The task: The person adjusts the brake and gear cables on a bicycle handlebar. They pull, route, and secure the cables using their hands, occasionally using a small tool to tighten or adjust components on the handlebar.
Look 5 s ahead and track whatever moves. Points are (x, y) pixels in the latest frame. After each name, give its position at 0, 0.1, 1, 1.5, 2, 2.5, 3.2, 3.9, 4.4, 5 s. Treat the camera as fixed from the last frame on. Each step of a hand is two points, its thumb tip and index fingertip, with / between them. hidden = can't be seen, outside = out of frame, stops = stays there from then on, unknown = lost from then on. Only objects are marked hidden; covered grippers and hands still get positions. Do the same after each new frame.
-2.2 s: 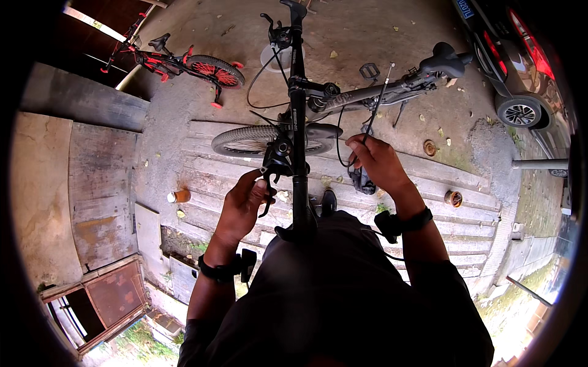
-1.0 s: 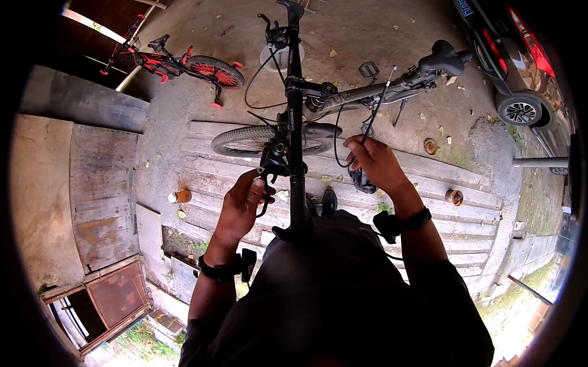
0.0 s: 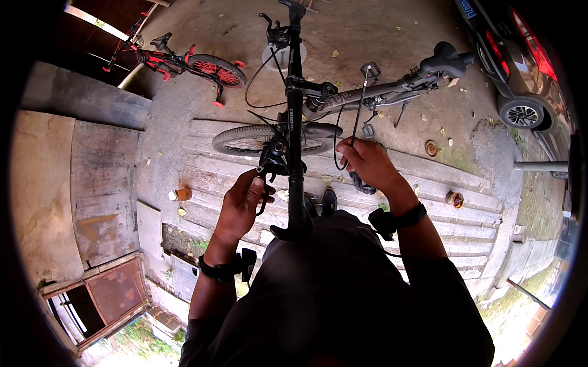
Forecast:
black brake cable with metal tip: (334, 150) (334, 149) (336, 146) (324, 167) (299, 143) (299, 113) (284, 126) (276, 124) (314, 121) (313, 127)
left hand: (260, 179)/(265, 171) (260, 179)/(266, 172) (234, 150)/(240, 145) (247, 77)/(252, 76) (271, 57)/(279, 58) (289, 54)/(293, 59) (286, 62)/(288, 67) (278, 56)/(281, 62) (278, 25)/(286, 31) (286, 19)/(299, 27)
right hand: (344, 149)/(341, 149) (343, 149)/(340, 150) (338, 170)/(340, 171) (344, 186)/(339, 182) (305, 192)/(313, 189) (304, 195)/(313, 197) (306, 196)/(313, 199) (307, 197)/(316, 201) (309, 200)/(317, 203) (309, 203)/(317, 203)

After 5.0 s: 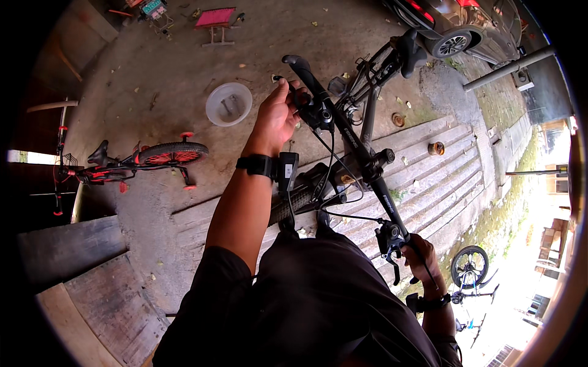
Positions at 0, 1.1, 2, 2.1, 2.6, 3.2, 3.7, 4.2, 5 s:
black brake cable with metal tip: (359, 185) (358, 184) (335, 203) stops
left hand: (281, 80)/(297, 85) (300, 113)/(312, 120) (289, 119)/(293, 119) (288, 119)/(291, 119) (287, 117)/(290, 118) (289, 120)/(290, 121) (290, 123)/(288, 119) (289, 126)/(289, 121) (259, 146)/(259, 147)

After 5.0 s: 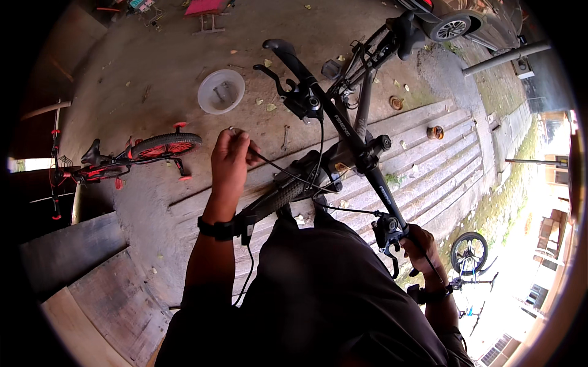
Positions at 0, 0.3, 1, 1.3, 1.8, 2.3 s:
black brake cable with metal tip: (329, 190) (334, 187) (362, 189) (362, 196) (368, 200) (375, 200)
left hand: (246, 135)/(246, 137) (250, 187)/(255, 185) (298, 157)/(304, 160) (308, 158)/(312, 162) (311, 157)/(314, 162) (329, 170)/(332, 172)
right hand: (402, 240)/(403, 233) (402, 240)/(403, 232) (413, 230)/(402, 231) (411, 234)/(403, 230) (417, 218)/(407, 217) (409, 198)/(400, 199)

